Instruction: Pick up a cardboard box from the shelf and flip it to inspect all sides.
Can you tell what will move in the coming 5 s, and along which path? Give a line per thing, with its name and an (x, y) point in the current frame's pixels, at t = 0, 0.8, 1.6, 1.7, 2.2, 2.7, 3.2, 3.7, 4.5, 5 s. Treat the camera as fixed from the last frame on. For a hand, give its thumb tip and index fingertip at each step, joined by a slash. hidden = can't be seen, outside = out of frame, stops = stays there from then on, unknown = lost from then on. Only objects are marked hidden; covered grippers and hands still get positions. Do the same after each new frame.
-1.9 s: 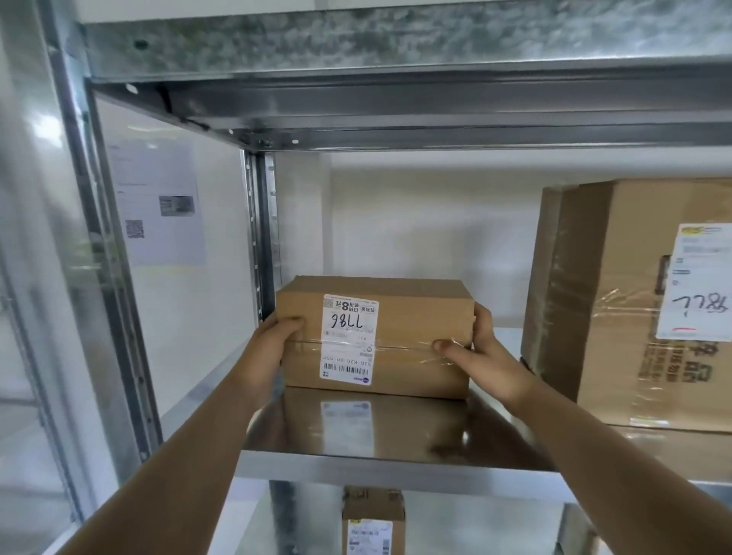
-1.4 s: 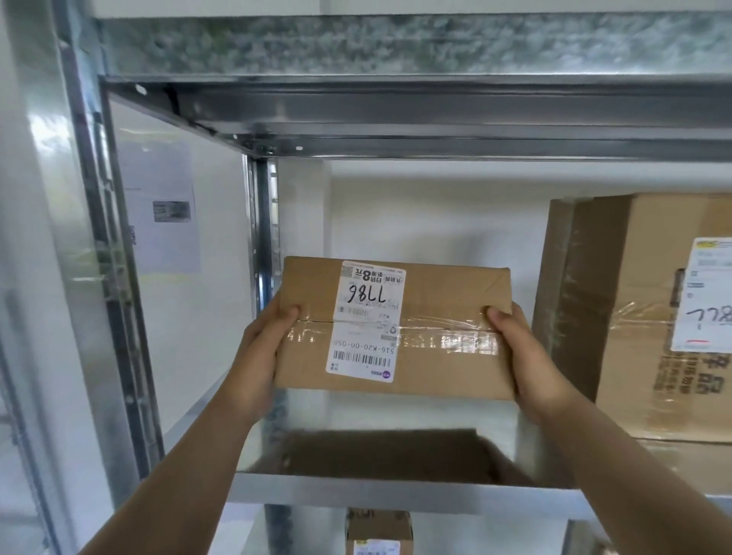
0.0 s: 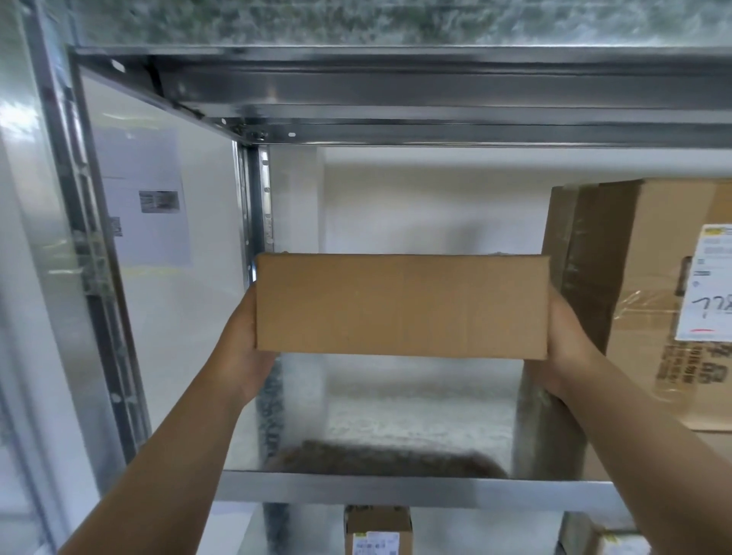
small oblong cardboard box with white label: (401, 306) (397, 339) (406, 316) (400, 315) (408, 302) (411, 295) (417, 322) (398, 309) (392, 304) (395, 327)
left hand: (272, 280)/(304, 274) (289, 318)/(297, 325) (285, 286)/(307, 266) (280, 284)/(300, 268) (278, 291)/(308, 287) (274, 290)/(303, 283) (311, 320)/(311, 287) (328, 281)/(365, 295) (344, 279)/(362, 292) (339, 351)/(372, 296)
right hand: (508, 267)/(487, 283) (502, 318)/(481, 337) (517, 277)/(479, 282) (526, 281)/(515, 254) (527, 288)/(488, 281) (514, 301)/(488, 291) (534, 278)/(484, 279) (491, 261)/(435, 254) (469, 263)/(446, 268) (486, 289)/(472, 283)

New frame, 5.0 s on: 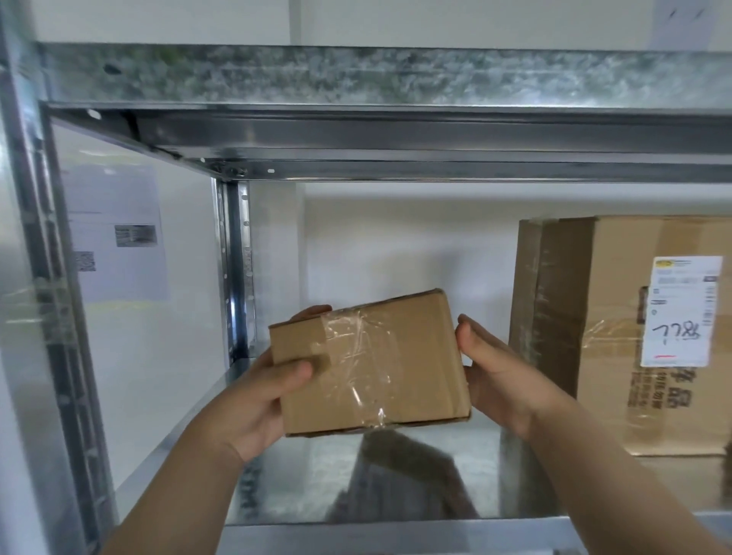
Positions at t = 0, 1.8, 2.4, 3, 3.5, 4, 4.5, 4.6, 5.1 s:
small oblong cardboard box with white label: (371, 364) (387, 381) (388, 329) (381, 326) (371, 316) (380, 324) (375, 325) (358, 325) (386, 334)
left hand: (309, 395)/(347, 333) (333, 370)/(325, 315) (337, 330)/(333, 297) (358, 362)/(325, 298) (329, 329)/(316, 303) (369, 341)/(349, 300) (358, 341)/(364, 320) (333, 332)/(359, 334) (322, 324)/(327, 306)
right hand: (456, 325)/(448, 314) (458, 328)/(419, 341) (431, 355)/(413, 317) (407, 356)/(405, 308) (432, 326)/(430, 288) (388, 344)/(391, 288) (413, 318)/(405, 289) (423, 313)/(413, 294) (414, 335)/(423, 297)

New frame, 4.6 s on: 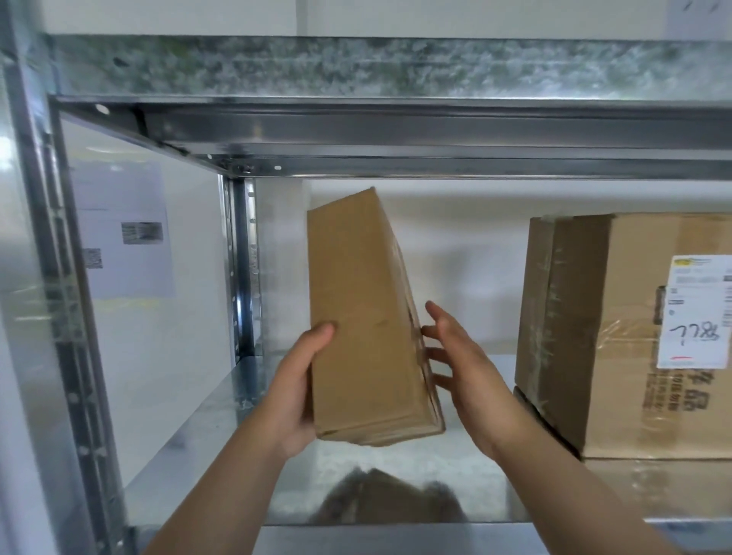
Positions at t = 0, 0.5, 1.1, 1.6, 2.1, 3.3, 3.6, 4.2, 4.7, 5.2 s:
small oblong cardboard box with white label: (367, 324) (396, 333) (388, 329) (407, 348) (404, 353) (411, 333) (417, 349) (384, 308) (399, 316) (386, 323)
left hand: (343, 331)/(368, 333) (332, 323)/(335, 304) (348, 340)/(342, 309) (379, 355)/(354, 298) (399, 379)/(363, 295) (402, 346)/(380, 283) (348, 293)/(373, 305) (334, 285)/(342, 296) (390, 337)/(355, 260) (378, 339)/(347, 270)
right hand: (434, 312)/(423, 292) (425, 334)/(434, 295) (435, 326)/(429, 305) (419, 358)/(409, 307) (402, 361)/(391, 326) (410, 339)/(407, 303) (477, 291)/(427, 304) (438, 298)/(413, 309) (415, 330)/(401, 302) (436, 308)/(406, 296)

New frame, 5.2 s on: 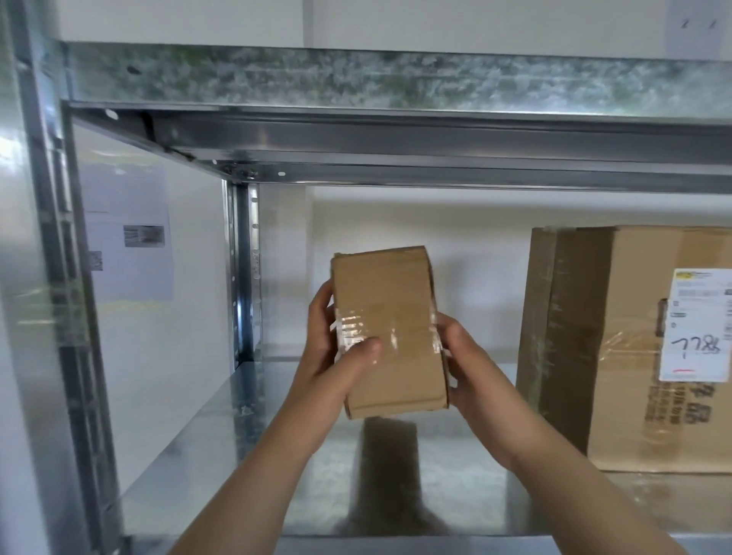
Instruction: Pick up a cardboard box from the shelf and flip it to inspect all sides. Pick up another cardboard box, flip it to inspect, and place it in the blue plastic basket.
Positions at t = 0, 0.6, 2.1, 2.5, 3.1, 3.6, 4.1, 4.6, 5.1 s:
small oblong cardboard box with white label: (389, 332) (378, 322) (357, 384) stops
large cardboard box with fragile markings: (635, 348) (635, 348) (635, 348) (635, 348) (666, 343) (717, 363) (667, 367) (681, 360) (654, 363)
left hand: (382, 348)/(351, 278) (286, 331)/(277, 285) (469, 409)/(452, 341) (624, 385)/(574, 324) (645, 355)/(640, 316) (731, 373)/(690, 327) (676, 369)/(613, 346) (674, 337)/(635, 324) (715, 363)/(627, 319)
right hand: (440, 318)/(410, 305) (461, 320)/(463, 317) (678, 423)/(678, 383) outside outside outside outside outside outside

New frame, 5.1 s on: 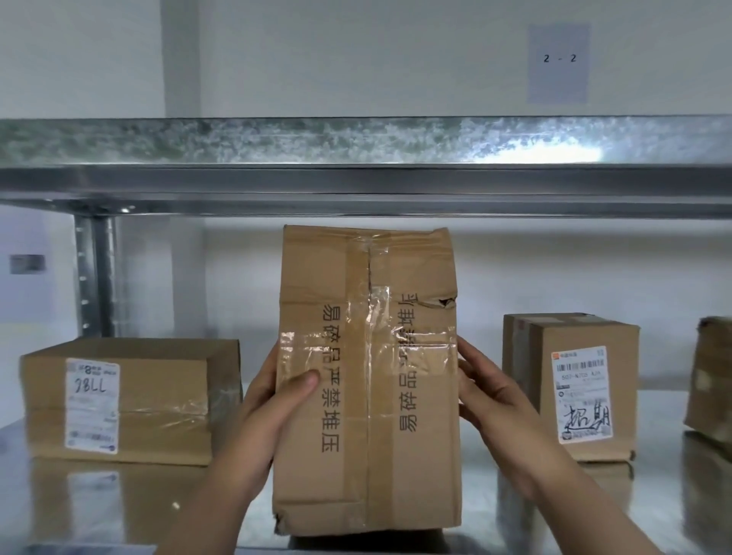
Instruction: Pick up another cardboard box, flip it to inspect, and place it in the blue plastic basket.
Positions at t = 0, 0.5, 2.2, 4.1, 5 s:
large cardboard box with fragile markings: (368, 381) (381, 387) (398, 377) (407, 439) (394, 321)
left hand: (323, 379)/(313, 338) (301, 367)/(292, 354) (369, 412)/(334, 331) (291, 335)/(343, 363) (354, 384)/(334, 299)
right hand: (441, 367)/(444, 335) (456, 379)/(449, 361) (437, 385)/(444, 360) (559, 342)/(459, 352) (452, 392)/(439, 318)

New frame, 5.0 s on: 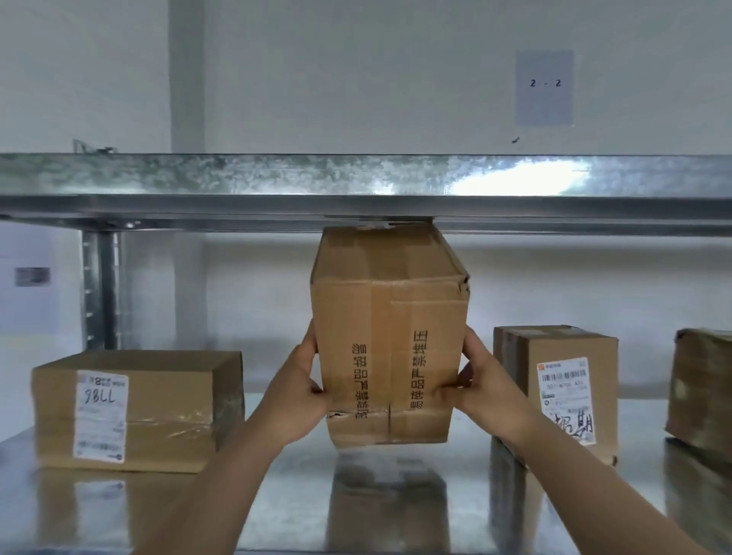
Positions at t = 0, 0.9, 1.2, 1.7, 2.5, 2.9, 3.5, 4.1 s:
large cardboard box with fragile markings: (390, 334) (394, 391) (376, 419) (410, 378) (374, 362) (392, 363) (397, 378) (378, 383)
left hand: (352, 394)/(334, 314) (281, 371)/(333, 376) (295, 392)/(318, 384) (261, 351)/(325, 376) (322, 395)/(323, 375) (307, 395)/(300, 356) (348, 398)/(364, 371) (331, 400)/(324, 376)
right hand: (445, 401)/(432, 332) (467, 382)/(447, 393) (465, 393)/(429, 409) (467, 379)/(459, 336) (462, 348)/(448, 320) (451, 374)/(450, 355) (425, 397)/(449, 349) (460, 382)/(480, 321)

